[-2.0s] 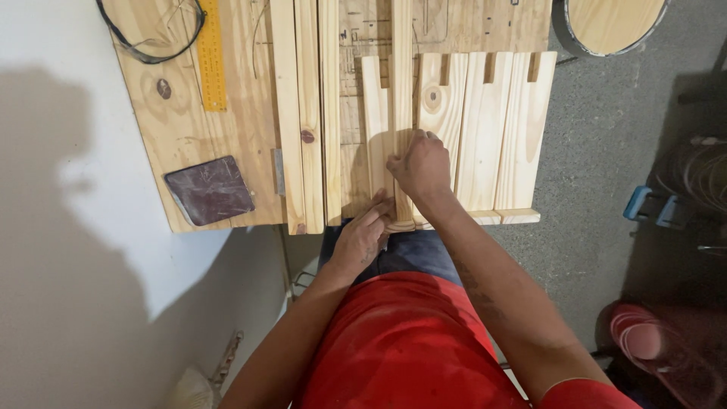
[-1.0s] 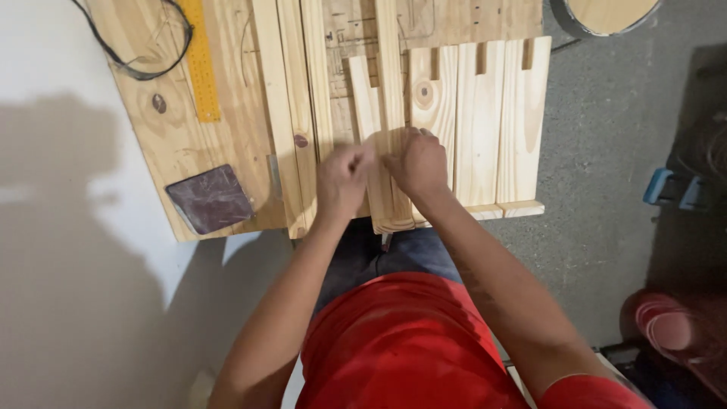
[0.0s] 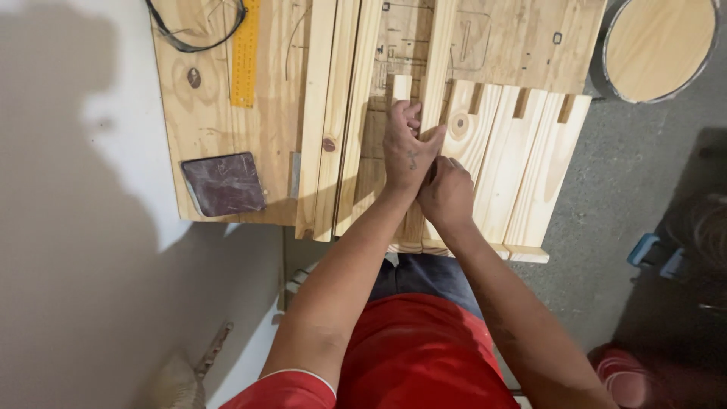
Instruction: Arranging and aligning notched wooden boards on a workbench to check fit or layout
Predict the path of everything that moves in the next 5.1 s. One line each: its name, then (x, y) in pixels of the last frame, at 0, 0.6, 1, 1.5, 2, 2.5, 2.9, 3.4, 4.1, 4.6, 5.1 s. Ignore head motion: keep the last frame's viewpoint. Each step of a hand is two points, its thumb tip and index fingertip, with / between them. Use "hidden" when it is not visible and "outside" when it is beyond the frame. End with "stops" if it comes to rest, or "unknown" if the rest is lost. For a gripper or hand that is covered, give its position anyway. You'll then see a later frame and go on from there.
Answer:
long pine slat: (435, 91) (440, 61) (435, 64) (440, 65) (481, 98) (672, 113) (707, 1) (532, 17) (543, 19) (494, 16) (659, 158)
left hand: (441, 130)/(405, 102) (450, 126)/(428, 114) (448, 127)/(429, 118) (446, 128)/(435, 119) (482, 148)/(466, 145) (438, 211)/(415, 170) (427, 201)/(413, 154) (427, 202)/(411, 151) (429, 206)/(414, 158) (426, 197)/(414, 156) (421, 199)/(409, 152)
right hand: (431, 177)/(432, 176) (434, 175)/(438, 176) (421, 185)/(420, 181) (409, 206)/(426, 172) (503, 120)/(543, 45) (471, 63)/(471, 23) (445, 94)/(448, 59) (425, 109)/(435, 90) (440, 79)/(444, 54) (431, 94)/(437, 86) (451, 63)/(445, 39)

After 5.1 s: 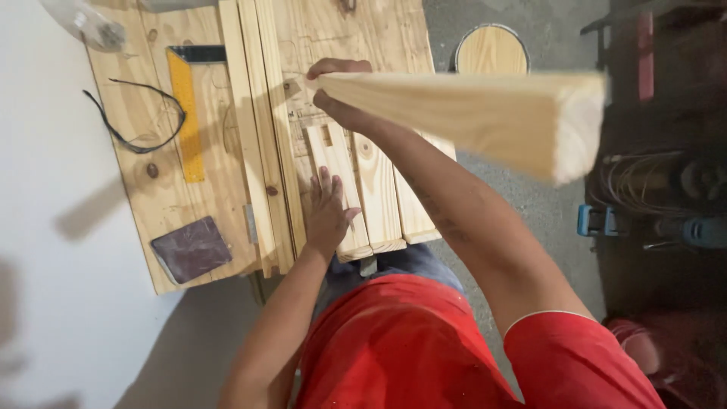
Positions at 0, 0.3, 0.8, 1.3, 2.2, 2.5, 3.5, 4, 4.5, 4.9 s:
long pine slat: (454, 108) (492, 184) (372, 177) (329, 110) (345, 147) (348, 153) (342, 143) (347, 157) (343, 136) (338, 123)
left hand: (359, 211)/(336, 176) (363, 213)/(339, 180) (383, 226)/(384, 196) (367, 186)/(332, 153) (358, 157)/(340, 132) (356, 162)/(345, 133) (356, 167)/(345, 138) stops
right hand: (316, 91)/(306, 78) (345, 107)/(349, 87) (342, 106)/(351, 82) (357, 163)/(356, 155) (373, 243)/(366, 238) (372, 234)/(368, 237) (368, 244)/(365, 241) (370, 240)/(370, 240) (371, 246)/(369, 241) (377, 253)/(373, 246)

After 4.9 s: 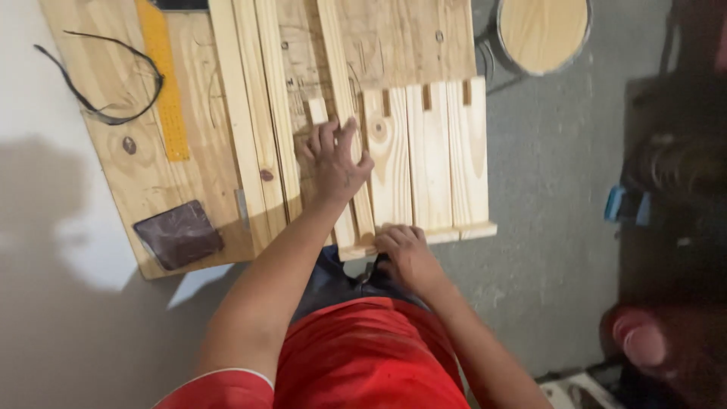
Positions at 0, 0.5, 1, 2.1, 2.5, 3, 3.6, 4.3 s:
long pine slat: (343, 97) (339, 92) (337, 88) (336, 80) (334, 83) (264, 96) (237, 115) (234, 126)
left hand: (363, 152)/(352, 119) (364, 152)/(355, 121) (361, 140)/(351, 122) (348, 145)/(355, 125) (361, 146)/(352, 120) (279, 166)/(260, 145) (255, 180)/(237, 165) (358, 247)/(341, 223)
right hand: (381, 255)/(376, 246) (372, 220)/(372, 204) (398, 257)/(401, 259) (487, 303)/(484, 296) (531, 262)/(528, 259) (516, 249)/(514, 243) (492, 273)/(490, 271) (493, 259)/(493, 251)

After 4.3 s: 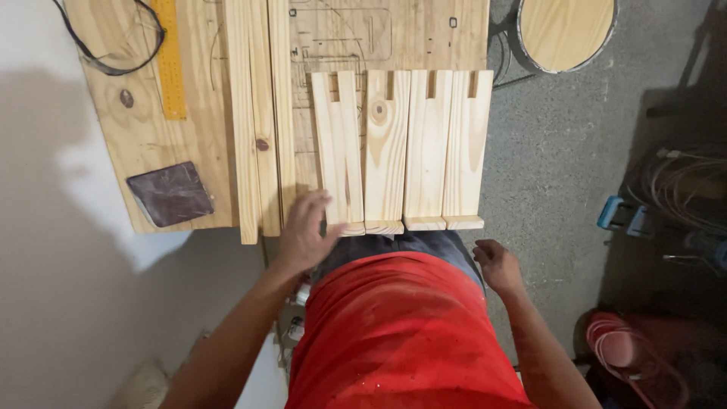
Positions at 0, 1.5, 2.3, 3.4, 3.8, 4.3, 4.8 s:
notched pine board: (340, 151) (353, 134) (356, 129) (351, 135) (347, 138) (345, 147) (345, 152)
left hand: (346, 224)/(332, 199) (381, 225)/(379, 222) (383, 213)/(382, 214) (383, 214)/(379, 216) (379, 213)/(374, 217) (380, 223)/(374, 223) (372, 225)/(371, 225)
right hand: (477, 252)/(478, 244) (448, 164)/(492, 122) (449, 162)/(494, 127) (449, 150)/(483, 102) (448, 163)/(485, 116) (446, 163)/(494, 117) (386, 229)/(382, 220)

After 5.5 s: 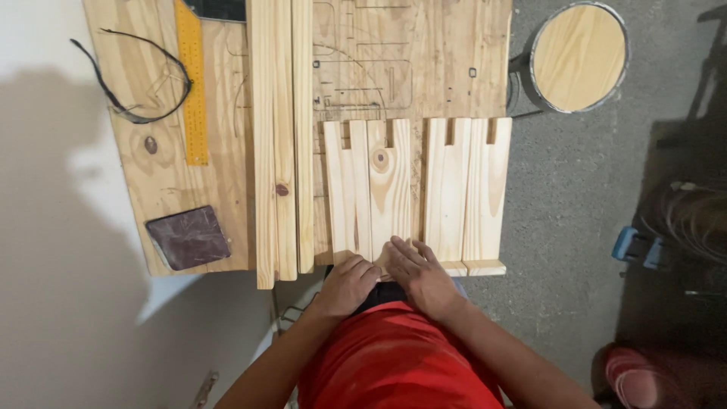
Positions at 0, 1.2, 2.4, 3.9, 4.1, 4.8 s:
left hand: (381, 273)/(377, 273) (382, 288)/(380, 274) (465, 270)/(461, 262) (272, 226)/(249, 209) stops
right hand: (393, 277)/(388, 269) (426, 282)/(420, 264) (503, 226)/(503, 204) (288, 260)/(315, 226) (292, 253)/(317, 220) (298, 248)/(314, 217)

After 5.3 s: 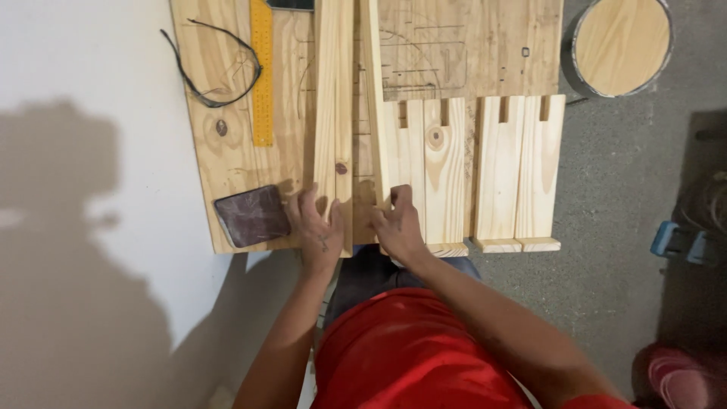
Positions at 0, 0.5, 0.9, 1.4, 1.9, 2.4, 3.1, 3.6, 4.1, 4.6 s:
long pine slat: (376, 97) (386, 90) (374, 96) (423, 100) (422, 109) (427, 103) (418, 107) (423, 115) (426, 133) (428, 124)
left hand: (337, 197)/(318, 183) (395, 163)/(395, 145) (402, 169)/(402, 150) (435, 159)/(428, 143) (453, 168)/(426, 146) (444, 167)/(428, 154) (440, 171)/(423, 157) (438, 171)/(422, 157) (443, 166)/(425, 155) (448, 171)/(426, 159)
right hand: (381, 210)/(389, 201) (387, 225)/(415, 193) (402, 225)/(415, 208) (434, 215)/(440, 195) (433, 218)/(442, 203) (433, 217)/(442, 199) (435, 222)/(441, 196) stops

